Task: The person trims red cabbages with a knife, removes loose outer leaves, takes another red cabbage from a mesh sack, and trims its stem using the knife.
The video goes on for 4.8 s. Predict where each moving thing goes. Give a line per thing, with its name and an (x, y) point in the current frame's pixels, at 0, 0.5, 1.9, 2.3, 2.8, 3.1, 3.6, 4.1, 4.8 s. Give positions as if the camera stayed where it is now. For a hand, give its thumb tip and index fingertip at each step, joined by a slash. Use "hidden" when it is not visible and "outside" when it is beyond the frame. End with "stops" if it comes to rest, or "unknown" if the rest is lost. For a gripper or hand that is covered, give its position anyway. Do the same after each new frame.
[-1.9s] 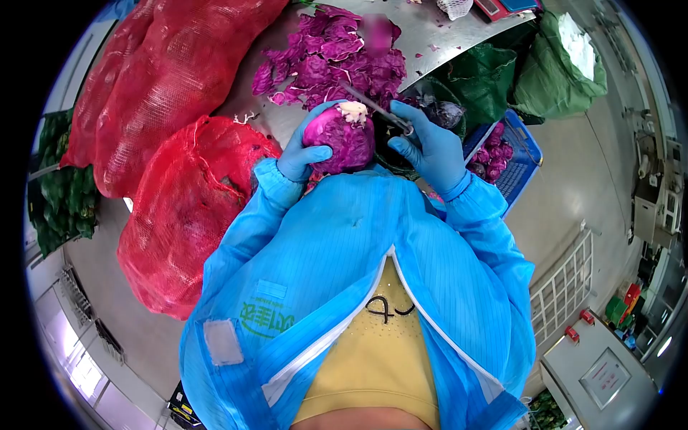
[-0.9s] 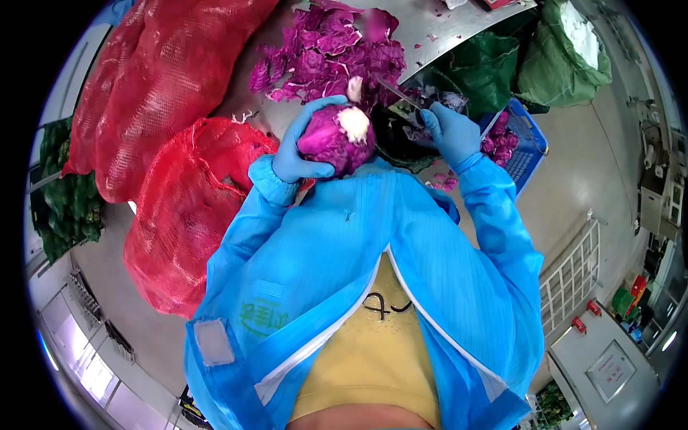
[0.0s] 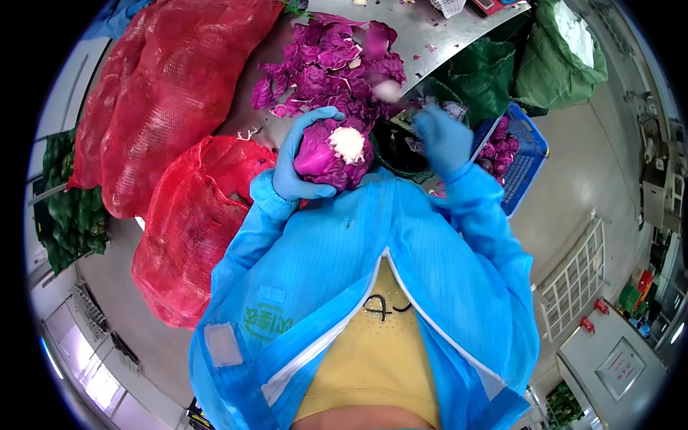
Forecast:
peeled red cabbage: (333, 154) (329, 139) (339, 133) (341, 134) (341, 140) (337, 134) (333, 131) (331, 132) (331, 153)
curved knife: (406, 101) (338, 109) (423, 69) (367, 80) (356, 113) (376, 80) (355, 97) (372, 85) (364, 92)
left hand: (331, 193)/(325, 111) (343, 170)/(328, 103) (356, 164)/(326, 94) (357, 166)/(330, 96) (354, 158)/(333, 106) (351, 155)/(324, 100) (354, 155)/(317, 100) (349, 150)/(317, 103) (308, 168)/(340, 116)
right hand: (416, 119)/(421, 116) (348, 163)/(347, 96) (384, 109)/(396, 100) (364, 136)/(369, 100) (367, 122)/(367, 108) (360, 123)/(367, 106) (359, 124)/(365, 111) (361, 112)/(369, 106) (362, 148)/(362, 125)

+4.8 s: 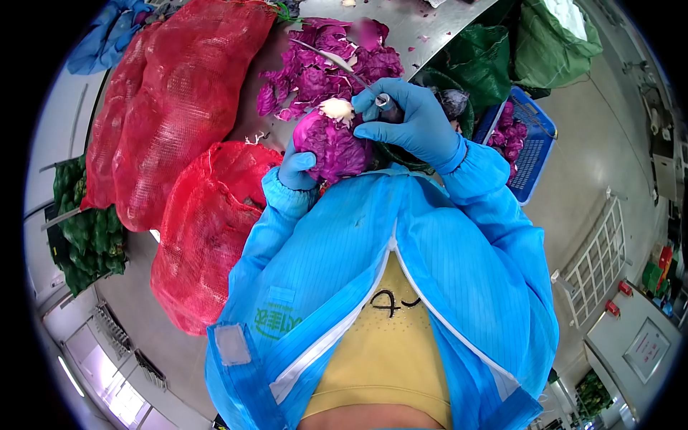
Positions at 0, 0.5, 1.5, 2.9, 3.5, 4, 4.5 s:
peeled red cabbage: (333, 142) (346, 153) hidden (365, 166) (369, 172) stops
curved knife: (357, 77) (343, 108) (357, 113) (378, 129) (370, 128) (370, 155) (375, 134)
right hand: (362, 131)/(359, 109) (365, 140)/(354, 108) (377, 141)/(361, 114) (388, 152)/(373, 129) (399, 159)/(389, 146) (405, 163)/(392, 143) (406, 168)/(398, 150)

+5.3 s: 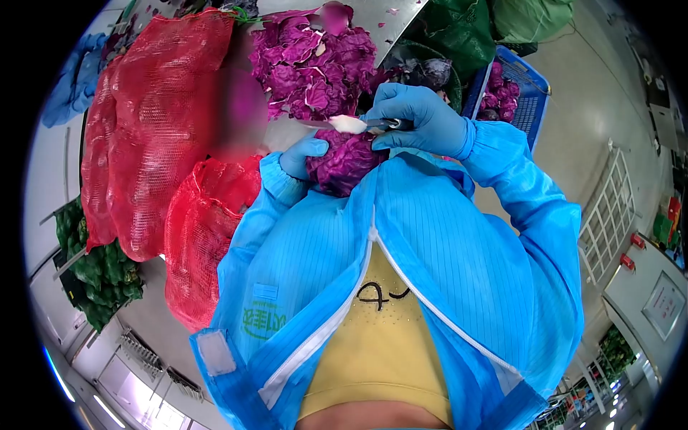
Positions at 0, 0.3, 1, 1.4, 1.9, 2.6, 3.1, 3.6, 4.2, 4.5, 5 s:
peeled red cabbage: (346, 160) (347, 158) (352, 153) (351, 149) (347, 149) (343, 146) (349, 149) (339, 124) stops
curved knife: (367, 124) (368, 125) (380, 120) (414, 77) (420, 73) (363, 115) (370, 130) (391, 74) (376, 93) (374, 82) (379, 72)
left hand: (319, 147)/(359, 123) (320, 144)/(362, 128) (338, 137)/(368, 121) (328, 144)/(367, 120) (313, 154)/(367, 118) (317, 126)/(360, 111) (314, 133)/(367, 108) (326, 147)/(346, 81) (351, 154)/(332, 84) (352, 149)/(332, 84) (354, 148)/(325, 82)
right hand: (378, 147)/(357, 126) (376, 139)/(365, 129) (387, 133)/(381, 121) (398, 117)/(396, 109) (404, 109)/(410, 83) (387, 134)/(394, 116) (391, 138)/(403, 125) (386, 115)/(393, 96) (372, 125)/(383, 110) (378, 114)/(382, 106) (370, 118)/(375, 104)

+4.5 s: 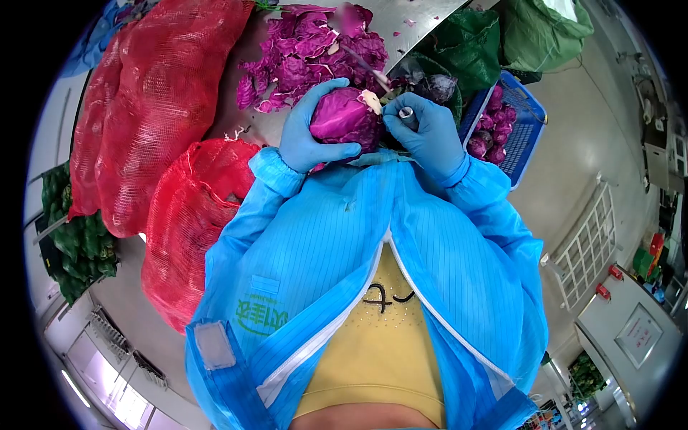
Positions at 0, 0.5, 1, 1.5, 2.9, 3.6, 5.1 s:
peeled red cabbage: (346, 121) (346, 118) (348, 120) (351, 120) (352, 116) (344, 123) (342, 135)
curved knife: (387, 88) (393, 79) (373, 100) (375, 103) (404, 80) (419, 73) (412, 65)
left hand: (356, 151)/(346, 84) (358, 150)/(340, 80) (361, 149)/(339, 82) (361, 146)/(335, 86) (366, 143)/(338, 85) (359, 143)/(333, 87) (308, 144)/(348, 103)
right hand: (386, 120)/(391, 113) (377, 123)/(384, 111) (381, 123)/(388, 113) (385, 122)/(393, 111) (394, 115)/(394, 106) (399, 105)/(405, 103) (397, 102)/(401, 95)

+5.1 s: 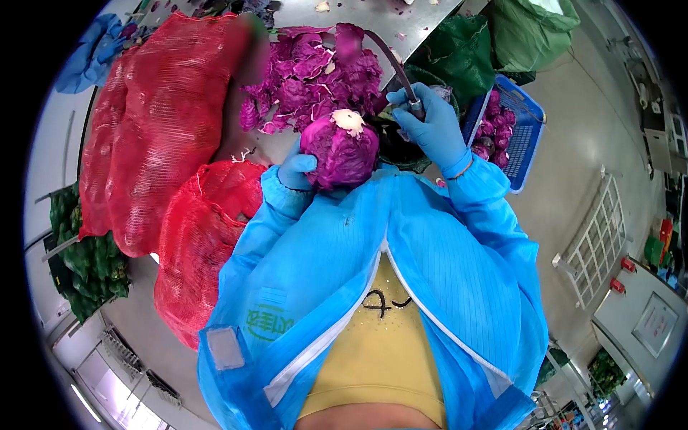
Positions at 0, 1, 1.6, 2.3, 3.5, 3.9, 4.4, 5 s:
peeled red cabbage: (340, 150) (362, 62) outside outside stops
curved knife: (403, 77) (441, 78) (451, 94) (459, 88) (353, 25) (294, 44) (408, 84) (472, 129)
pile of purple cabbage leaves: (315, 77) (315, 77) (315, 77) (315, 77) (310, 85) (313, 91) (383, 105) (367, 140)
left hand: (310, 161)/(345, 120) (347, 67)/(347, 56) outside (315, 21)/(308, 20) (323, 129)/(257, 117) (337, 128)/(284, 88) (375, 133)/(388, 107) (378, 155)/(365, 162)
right hand: (391, 115)/(395, 108) (425, 101)/(433, 86) (445, 109)/(445, 104) (453, 100)/(452, 97) (346, 38)/(348, 26) (295, 57)/(295, 50) (402, 96)/(400, 81) (459, 129)/(453, 125)

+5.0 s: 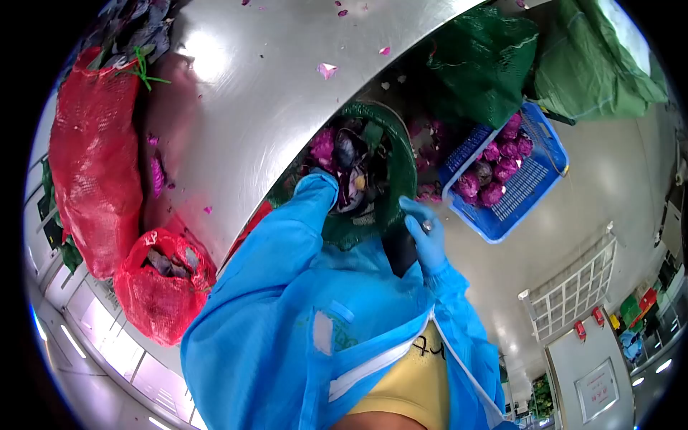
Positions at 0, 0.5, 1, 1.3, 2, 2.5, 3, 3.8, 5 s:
curved knife: (427, 224) (435, 205) (436, 207) (436, 212) (337, 191) (333, 217) (302, 250) (200, 241) (164, 233)
pile of purple cabbage leaves: (326, 148) (320, 151) (336, 142) (327, 155) (290, 207) (290, 207) (290, 207) hidden hidden
small purple cabbage leaf: (157, 175) (157, 175) (157, 175) (157, 175) (156, 164) (313, 160) hidden hidden hidden
red cabbage with grey outer leaves: (172, 262) (172, 262) (172, 262) (172, 262) (172, 262) (172, 262) (176, 275) (183, 291) (167, 290)
open red mesh sack: (163, 288) (163, 288) (163, 288) (163, 288) (163, 288) (163, 288) (166, 296) (170, 291) (160, 315)
left hand: (328, 178)/(315, 180) (323, 184)/(310, 171) (365, 187)/(336, 147) (354, 180)/(323, 145) (162, 167)/(139, 164) (314, 179)/(303, 153) (171, 239)/(175, 236) (174, 286)/(177, 290) (183, 271)/(169, 279)
right hand: (407, 221)/(404, 206) (408, 212)/(406, 200) (408, 212)/(404, 201) (407, 215)/(403, 204) (303, 206)/(307, 187) (304, 227)/(303, 204) (279, 266)/(278, 233) (201, 263)/(205, 247) (172, 254)/(168, 235)

